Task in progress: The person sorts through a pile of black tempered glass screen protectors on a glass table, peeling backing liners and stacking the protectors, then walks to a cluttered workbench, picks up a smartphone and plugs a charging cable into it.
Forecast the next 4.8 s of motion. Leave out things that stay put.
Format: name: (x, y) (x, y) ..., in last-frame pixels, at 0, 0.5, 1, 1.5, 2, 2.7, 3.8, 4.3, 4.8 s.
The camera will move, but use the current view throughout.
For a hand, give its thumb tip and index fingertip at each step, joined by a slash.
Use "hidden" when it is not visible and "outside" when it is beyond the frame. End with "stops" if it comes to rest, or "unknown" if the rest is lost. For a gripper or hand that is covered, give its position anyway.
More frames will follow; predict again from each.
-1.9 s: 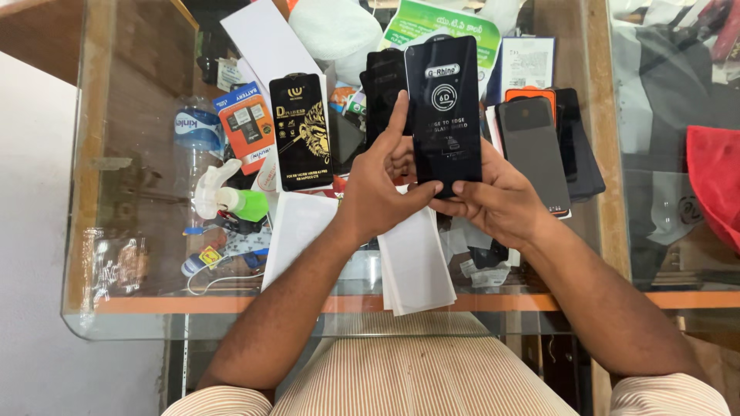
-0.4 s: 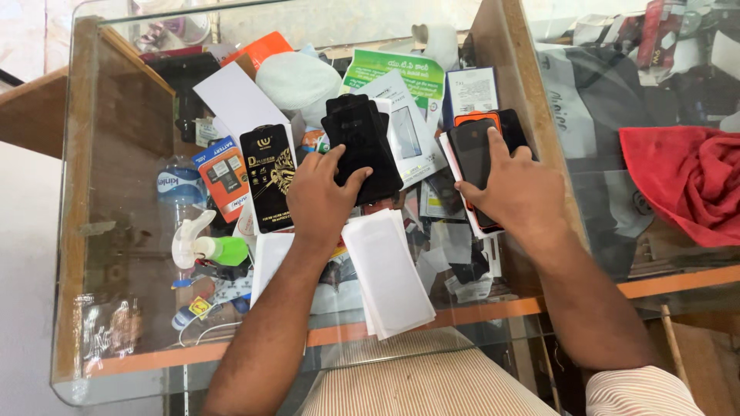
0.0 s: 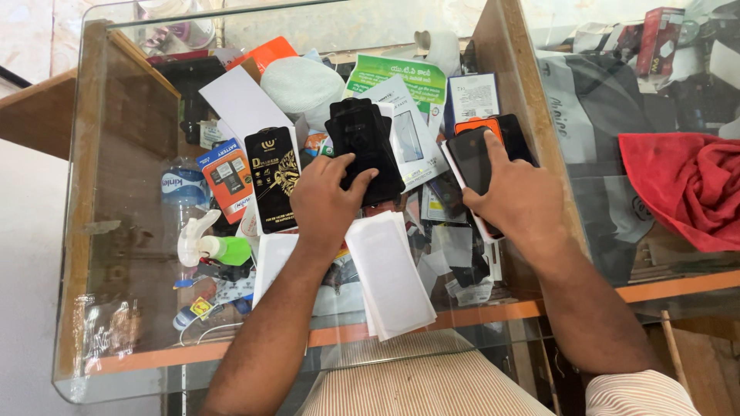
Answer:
black 6D Rhino screen protector: (365, 153) (331, 144) stops
grey-backed screen protector: (475, 168) (488, 154) (396, 192) (424, 176) (430, 170) (391, 192) hidden (477, 143) (477, 143)
black and yellow Super+ screen protector: hidden hidden hidden (383, 190) (381, 185) (348, 159) (373, 198) (384, 197) (427, 152)
orange 11D screen protector: hidden hidden hidden (351, 172) (343, 143) (372, 247) (344, 139) (338, 144) (305, 162)
left hand: (375, 173)/(350, 156) (405, 195)/(387, 185) (393, 189)/(412, 176) (392, 177)/(399, 167) (410, 191)/(396, 168) (393, 184)/(387, 162) (342, 168)/(387, 162) (351, 159)/(366, 149) (312, 159)/(331, 148)
right hand: (464, 196)/(493, 133) (474, 177)/(508, 119) (393, 221)/(422, 144) (432, 175)/(456, 121) (447, 165)/(441, 152) (432, 193)/(441, 198) unknown

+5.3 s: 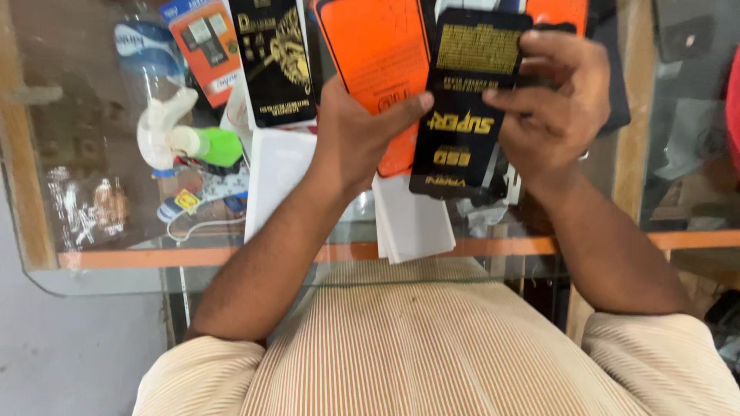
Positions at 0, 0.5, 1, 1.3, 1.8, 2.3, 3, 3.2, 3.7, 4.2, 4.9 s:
black and yellow Super+ screen protector: (469, 106) (466, 105) (476, 102) (473, 104) (470, 102) (535, 33) (450, 51) (420, 57) (418, 59) (301, 52) (262, 46)
orange 11D screen protector: (376, 64) (382, 79) (389, 82) (385, 86) (383, 88) (392, 89) (422, 81) (587, 57) (546, 77) (510, 76) (442, 67)
left hand: (427, 100)/(422, 68) (428, 103)/(420, 72) (433, 120)/(423, 92) (432, 117)/(420, 85) (432, 116)/(422, 84) (412, 77)/(421, 71) (407, 79)/(442, 72) (365, 62)/(408, 29) (358, 51)/(387, 20) (264, 36)/(264, 34) (412, 73)/(412, 51)
right hand: (499, 81)/(492, 95) (488, 77)/(491, 86) (500, 58)/(514, 62) (505, 51)/(511, 61) (504, 56)/(504, 56) (519, 61)/(530, 69) (494, 116)/(484, 102) (628, 48)/(599, 54) (577, 65)/(550, 78) (550, 70)/(526, 72) (495, 76)/(472, 60)

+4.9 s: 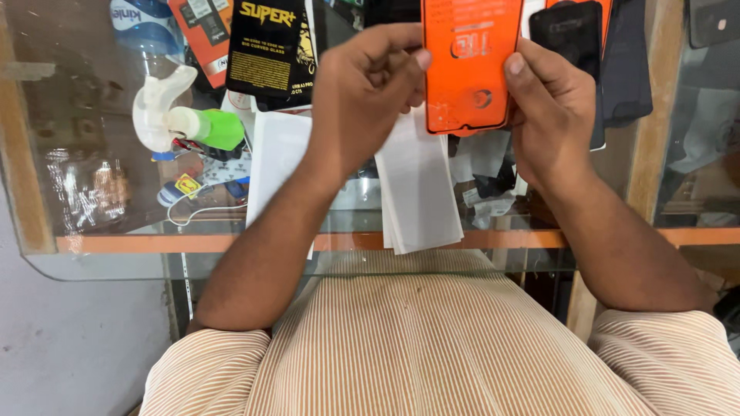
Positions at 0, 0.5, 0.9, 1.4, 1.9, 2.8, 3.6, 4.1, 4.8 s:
orange 11D screen protector: (469, 46) (464, 44) (467, 40) (481, 63) (357, 31) outside stops
black 6D screen protector: (570, 40) (570, 40) (570, 40) hidden hidden (566, 61) (630, 50) (502, 26) (420, 9)
left hand: (429, 54)/(429, 30) (420, 50)/(423, 33) (417, 49)/(416, 30) (416, 87)/(425, 43) outside (383, 41)/outside (421, 74)/(442, 29) (452, 78)/(446, 78) (401, 48)/(388, 12)
right hand: (518, 59)/(492, 41) (511, 62)/(481, 43) (497, 71)/(492, 35) (563, 21)/outside (506, 53)/outside (521, 109)/(606, 13) (640, 29)/(655, 17) (522, 68)/(522, 22) (537, 39)/outside

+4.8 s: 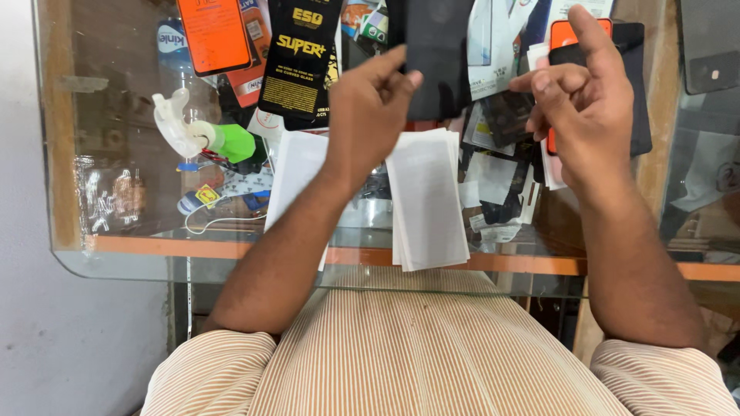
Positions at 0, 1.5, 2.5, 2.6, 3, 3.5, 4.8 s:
black 6D screen protector: (437, 49) (421, 50) stops
black 6D screen protector: hidden (521, 74) (463, 70) (457, 70) (497, 20) (542, 30) (542, 30)
orange 11D screen protector: (564, 37) (564, 37) (564, 37) (564, 37) (564, 37) (734, 125) (636, 62)
orange screen protector in white sleeve: (553, 168) (553, 168) (553, 168) (553, 168) (553, 168) (586, 168) (623, 161)
stack of black screen protectors: hidden hidden hidden hidden (563, 50) hidden (590, 171)
left hand: (417, 80)/(408, 49) (491, 148)/(472, 146) (402, 66)/(394, 97) (406, 66)/(404, 90) (413, 77)/(418, 81) (428, 86)/(429, 89) (449, 108)/(448, 102)
right hand: (542, 79)/(578, 18) (554, 71)/(536, 84) (466, 132)/(491, 74) (458, 135)/(477, 75) (488, 84)/(515, 34) (581, 66)/(632, 40) (593, 109)/(683, 40)

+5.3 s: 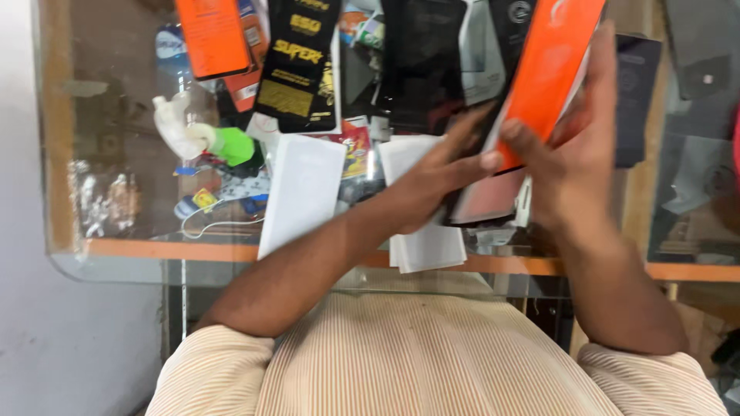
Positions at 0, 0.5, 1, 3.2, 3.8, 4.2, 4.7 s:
black and yellow Super+ screen protector: (297, 53) (297, 53) (297, 53) (609, 223) (649, 219) (682, 216) (682, 216)
orange 11D screen protector: (549, 75) (482, 51) (497, 37) hidden hidden hidden (602, 2)
orange screen protector in white sleeve: (488, 196) (463, 169) (440, 102) (381, 95) (423, 99) (421, 107) (477, 83)
stack of black screen protectors: (453, 202) (433, 96) (436, 204) (397, 199) (419, 202) (415, 208) (390, 101)
left hand: (493, 158)/(496, 114) (475, 134)/(478, 116) (441, 115)/(440, 103) (367, 91)/(375, 75) (381, 92)/(390, 74) (411, 107)/(399, 83) (419, 98)/(416, 76)
right hand: (506, 126)/(590, 40) (504, 103)/(509, 61) (519, 89)/(519, 59) (634, 161)/(634, 148) unknown

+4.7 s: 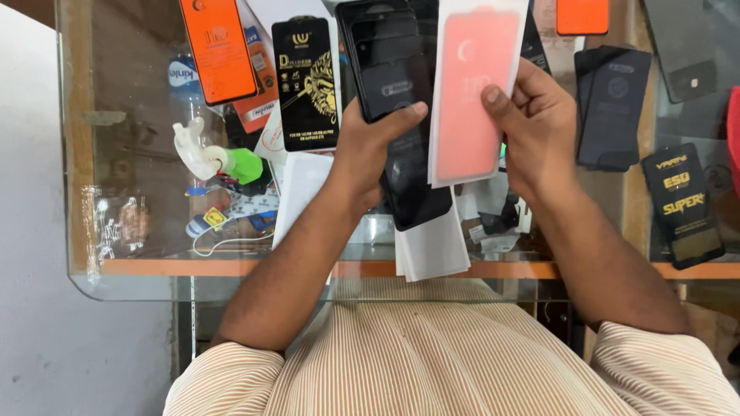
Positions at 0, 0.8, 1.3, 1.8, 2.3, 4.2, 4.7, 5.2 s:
orange screen protector in white sleeve: (474, 92) (500, 79) (510, 137) (450, 296) (468, 273) hidden (623, 9) hidden
stack of black screen protectors: (393, 113) (410, 130) (397, 115) (367, 232) (393, 250) (379, 242) (402, 230) (400, 199)
empty white paper sleeve: hidden hidden hidden hidden (422, 268) (452, 251) (553, 254) hidden
left hand: (420, 109)/(416, 89) (433, 123)/(433, 109) (429, 148)/(424, 109) (401, 263)/(408, 233) (429, 292)/(434, 253) (420, 264)/(407, 243) (431, 241)/(437, 223) (392, 186)/(436, 179)
right hand: (487, 87)/(486, 60) (526, 70)/(525, 54) (537, 129)/(520, 119) (462, 293)/(458, 295) (480, 288)/(472, 276) unknown

